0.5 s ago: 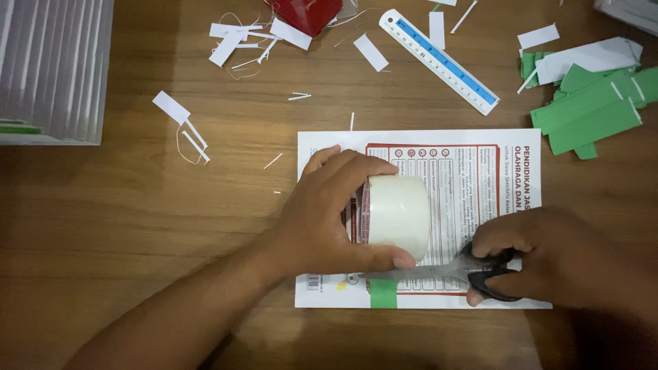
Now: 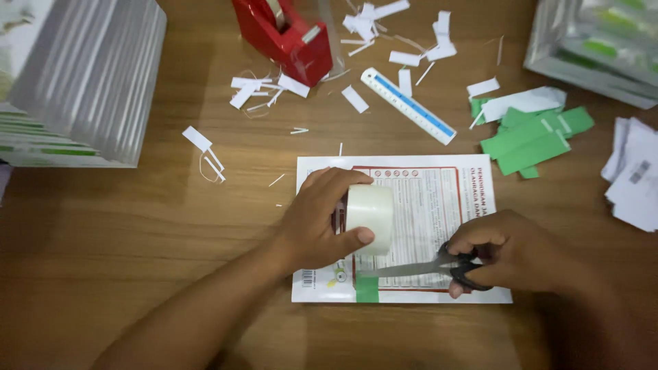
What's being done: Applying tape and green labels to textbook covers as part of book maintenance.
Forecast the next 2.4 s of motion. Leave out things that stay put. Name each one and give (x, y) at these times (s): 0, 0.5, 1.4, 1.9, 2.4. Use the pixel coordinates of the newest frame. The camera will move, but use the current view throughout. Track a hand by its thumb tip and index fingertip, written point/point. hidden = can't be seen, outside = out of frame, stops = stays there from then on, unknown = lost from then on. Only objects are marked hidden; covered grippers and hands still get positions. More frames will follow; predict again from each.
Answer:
roll of clear packing tape: (366, 219) (378, 211) (384, 115) stops
black-handled scissors: (437, 266) (507, 177) (456, 139) (391, 105) (383, 113)
left hand: (372, 239)/(369, 184) (394, 261)/(379, 167) outside/(619, 364) unknown
right hand: (466, 285)/(455, 270) (478, 202)/(495, 174) (458, 175)/(462, 146) (408, 131)/(413, 111) (389, 189)/(396, 174)

